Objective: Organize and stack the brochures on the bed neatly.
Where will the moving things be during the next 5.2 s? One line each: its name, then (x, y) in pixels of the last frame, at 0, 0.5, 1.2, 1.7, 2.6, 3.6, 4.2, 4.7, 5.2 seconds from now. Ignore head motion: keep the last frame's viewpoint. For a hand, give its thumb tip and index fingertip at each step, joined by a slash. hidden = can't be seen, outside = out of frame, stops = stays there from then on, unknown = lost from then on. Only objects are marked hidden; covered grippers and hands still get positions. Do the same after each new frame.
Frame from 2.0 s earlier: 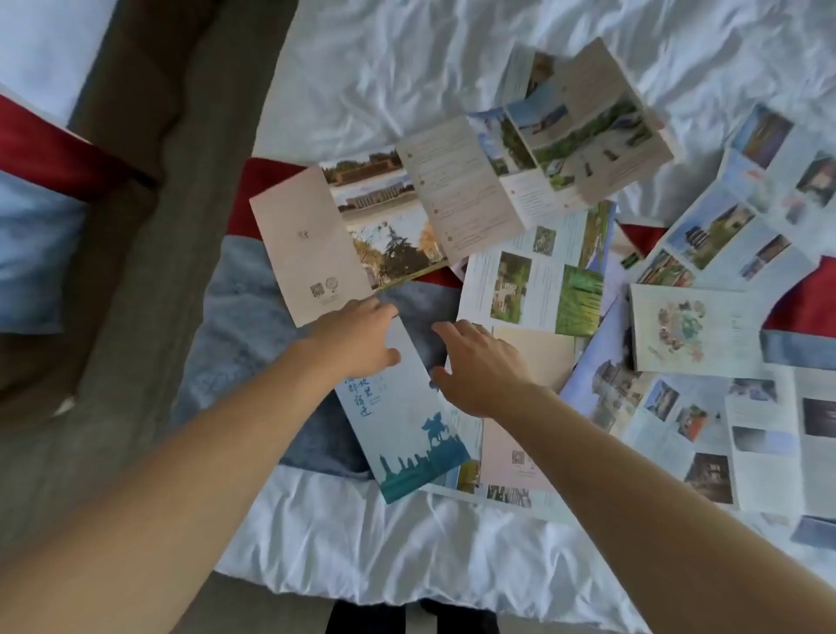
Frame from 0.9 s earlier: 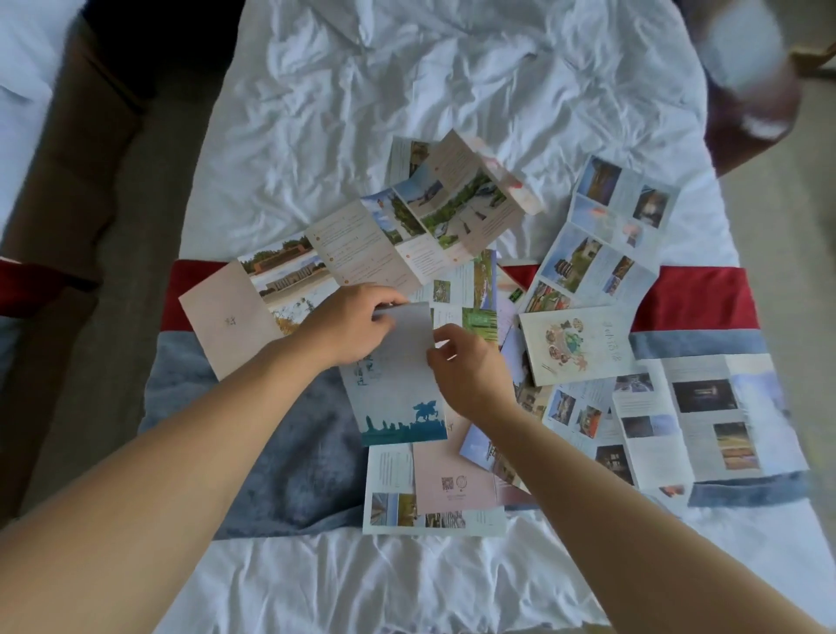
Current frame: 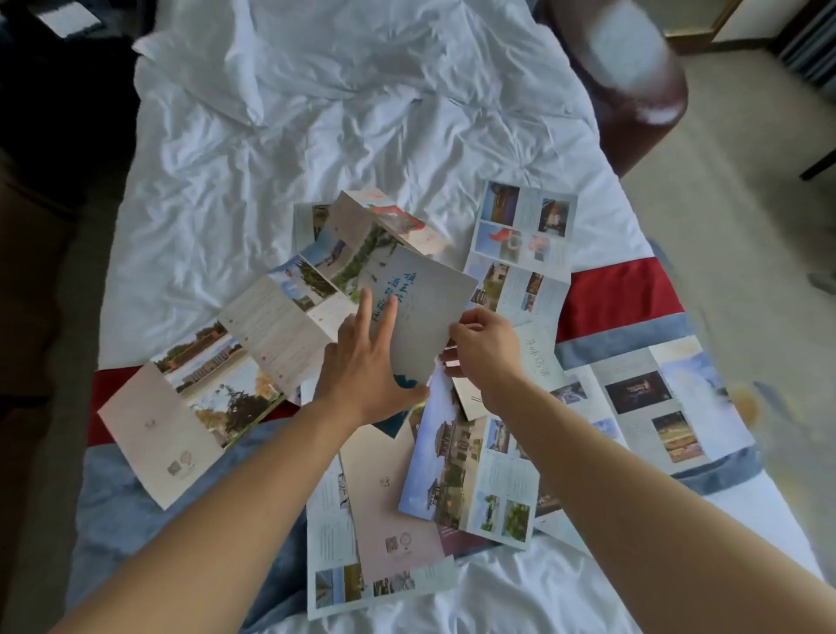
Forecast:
light blue brochure with teal horseman silhouette: (415, 327) (441, 329) (447, 339) (423, 310) (441, 311) (447, 343) (337, 406) (255, 512) (257, 548)
cream booklet with food illustration: (522, 363) (499, 373) (498, 368) (511, 347) (491, 363) hidden (385, 355) (304, 447) (308, 474)
left hand: (430, 386)/(390, 298) (458, 370)/(434, 305) (460, 378)/(447, 308) (453, 332)/(415, 276) (466, 340)/(428, 281) (483, 373)/(439, 321) (314, 424)/(286, 365) (208, 551)/(187, 491) (201, 589)/(211, 521)
right hand: (460, 331)/(448, 329) (528, 390)/(544, 390) (522, 372)/(526, 376) (550, 355)/(553, 344) (522, 356)/(519, 348) (478, 343)/(477, 335) (360, 427)/(352, 351) (248, 551)/(248, 469) (241, 582)/(223, 520)

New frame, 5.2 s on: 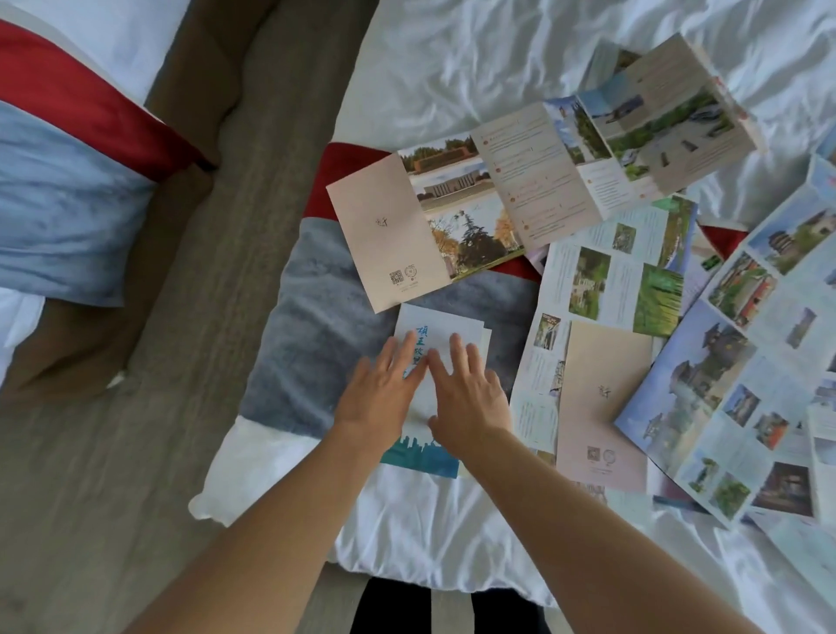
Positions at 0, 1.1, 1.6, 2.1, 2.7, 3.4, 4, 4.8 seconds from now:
light blue brochure with teal horseman silhouette: (428, 390) (421, 429) stops
cream booklet with food illustration: (485, 346) (459, 413) stops
peach brochure with red gate cover: (536, 177) (536, 177) (531, 166) (538, 170) (562, 151) (527, 188) (561, 180) (514, 130)
left hand: (394, 399)/(427, 342) (435, 288)/(409, 246) (453, 237)/(400, 199) (473, 208)/(410, 174) (509, 160)/(500, 139) (484, 200)/(465, 193) (517, 210)/(497, 191) (549, 136)/(520, 152)
right hand: (433, 412)/(436, 346) (475, 303)/(483, 253) (530, 222)/(564, 171) (553, 211)/(601, 154) (546, 153)/(536, 166) (553, 185)/(540, 168) (576, 211)/(625, 170) (541, 166)/(528, 150)

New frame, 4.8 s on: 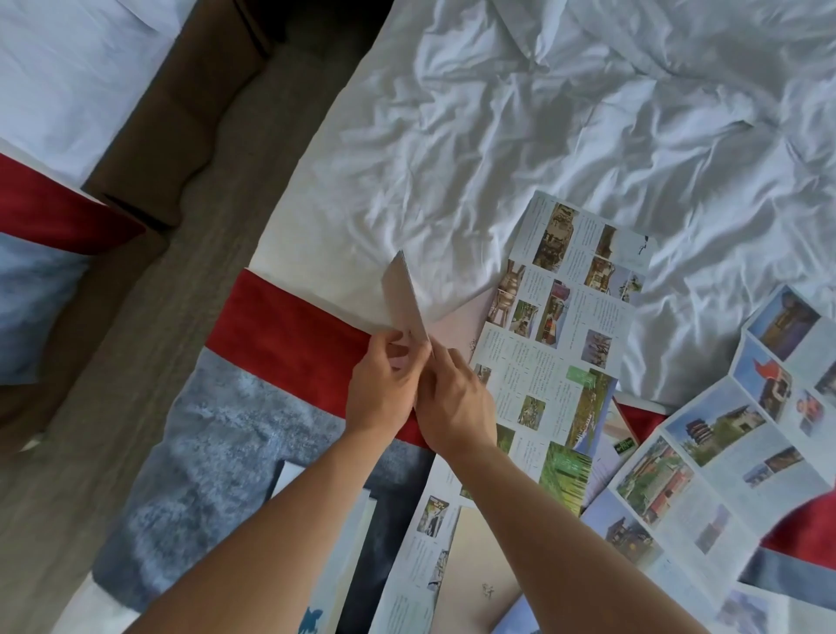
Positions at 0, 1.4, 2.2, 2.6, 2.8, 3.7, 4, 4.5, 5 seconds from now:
peach brochure with red gate cover: (408, 314) (291, 554) (266, 620) (279, 601) (284, 604) (293, 625) stops
beige-pink brochure with brown jar cover: (477, 582) hidden hidden hidden hidden (497, 633) (506, 632) (462, 592) (327, 546)
left hand: (432, 340)/(413, 337) (279, 524)/(289, 469) (270, 591)/(292, 535) (278, 580)/(307, 533) (276, 585)/(304, 542) (473, 572)/(456, 536) (472, 552)/(468, 545) (376, 507)/(377, 497) (272, 475)/(275, 475)
right hand: (429, 360)/(423, 333) (333, 525)/(348, 466) (314, 594)/(316, 534) (318, 581)/(321, 530) (318, 585)/(318, 534) (512, 605)/(526, 543) (534, 613)/(546, 550) (497, 580)/(513, 515) (418, 498)/(416, 450)

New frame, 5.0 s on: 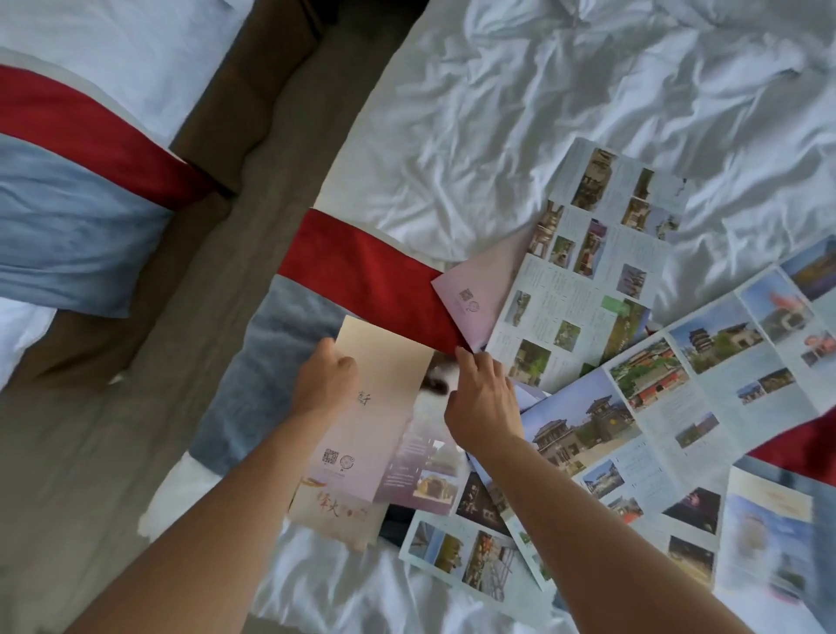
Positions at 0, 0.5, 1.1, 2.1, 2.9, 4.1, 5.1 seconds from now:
beige-pink brochure with brown jar cover: (389, 412) (416, 409) (480, 435) (440, 439) (417, 445) (430, 452) (420, 448)
left hand: (340, 364)/(343, 363) (422, 365)/(426, 358) (487, 389)/(475, 370) (423, 397)/(430, 392) (399, 389)/(407, 388) (400, 407)/(419, 392) (414, 420)/(410, 410)
right hand: (463, 393)/(462, 354) (478, 359)/(463, 344) (530, 394)/(519, 359) (508, 430)/(509, 368) (482, 378)/(479, 377) (476, 419)/(500, 391) (425, 426)/(449, 403)

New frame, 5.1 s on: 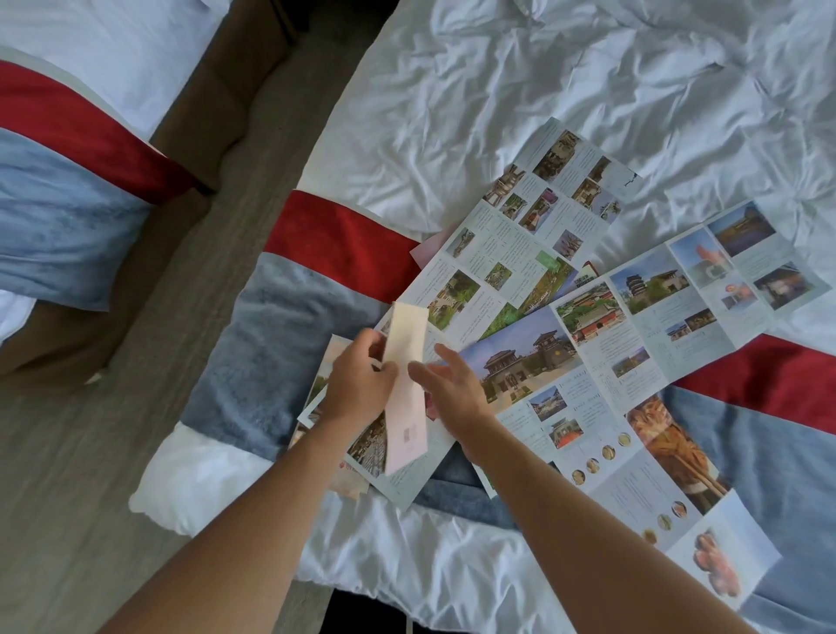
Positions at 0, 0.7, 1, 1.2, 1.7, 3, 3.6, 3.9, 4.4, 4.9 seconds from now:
beige-pink brochure with brown jar cover: (406, 386) (425, 392) (417, 400) (411, 411) (419, 437) (354, 412) (358, 410) (349, 409) (339, 404) (339, 404)
long pale green brochure with garden photos: (483, 298) (487, 298) (492, 301) (518, 306) stops
left hand: (399, 361)/(396, 351) (357, 413)/(339, 370) (362, 408)/(352, 389) (367, 390)/(371, 415) (390, 427)/(384, 432) (313, 433)/(339, 385) (323, 427)/(346, 384) (372, 409)/(373, 386) (465, 401)/(431, 389) (504, 357)/(489, 354)
right hand: (410, 363)/(431, 349) (468, 389)/(457, 360) (458, 392)/(447, 368) (451, 400)/(439, 376) (458, 423)/(443, 394) (367, 431)/(370, 376) (367, 428)/(366, 385) (397, 418)/(407, 374) (504, 417)/(519, 381) (559, 381)/(557, 369)

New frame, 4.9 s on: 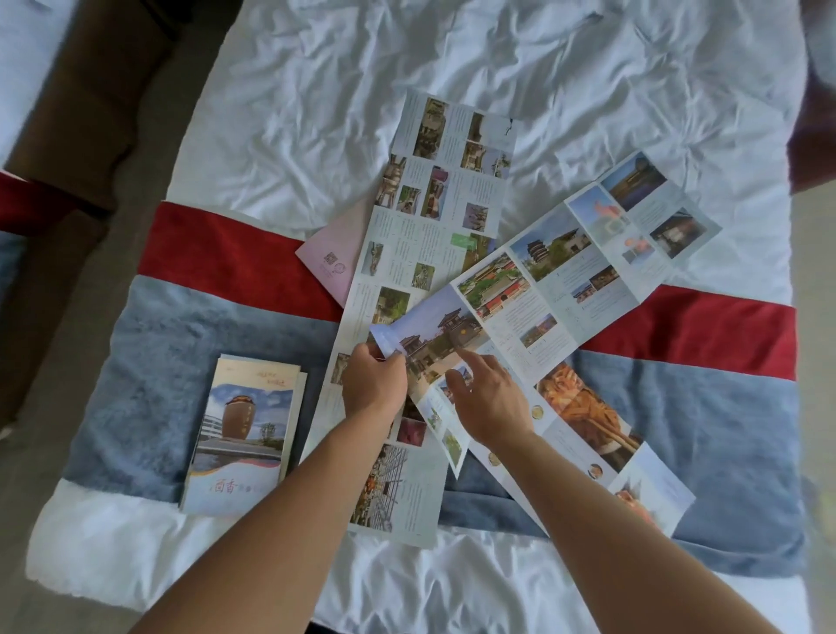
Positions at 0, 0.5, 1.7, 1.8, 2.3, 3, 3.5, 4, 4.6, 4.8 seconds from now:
blue-green brochure with temple photos and statue cover: (519, 310) (517, 307) (534, 289) (534, 292) (527, 322) (547, 336) (522, 351) (503, 379) (504, 393) (504, 384)
left hand: (391, 353)/(380, 352) (441, 309)/(425, 311) (442, 303)/(447, 297) (445, 301)/(450, 296) (453, 310)/(455, 297) (470, 326)/(472, 308) (465, 325)/(473, 302) (470, 317)/(482, 310) (486, 335)/(481, 305) (505, 334)/(481, 297)
right hand: (451, 369)/(455, 355) (480, 325)/(476, 357) (484, 342)/(510, 317) (487, 343)/(507, 320) (514, 345)/(515, 347) (517, 344)/(528, 345) (516, 344)/(515, 349) (539, 344)/(538, 351) (553, 333)/(547, 327) (564, 331)/(562, 324)

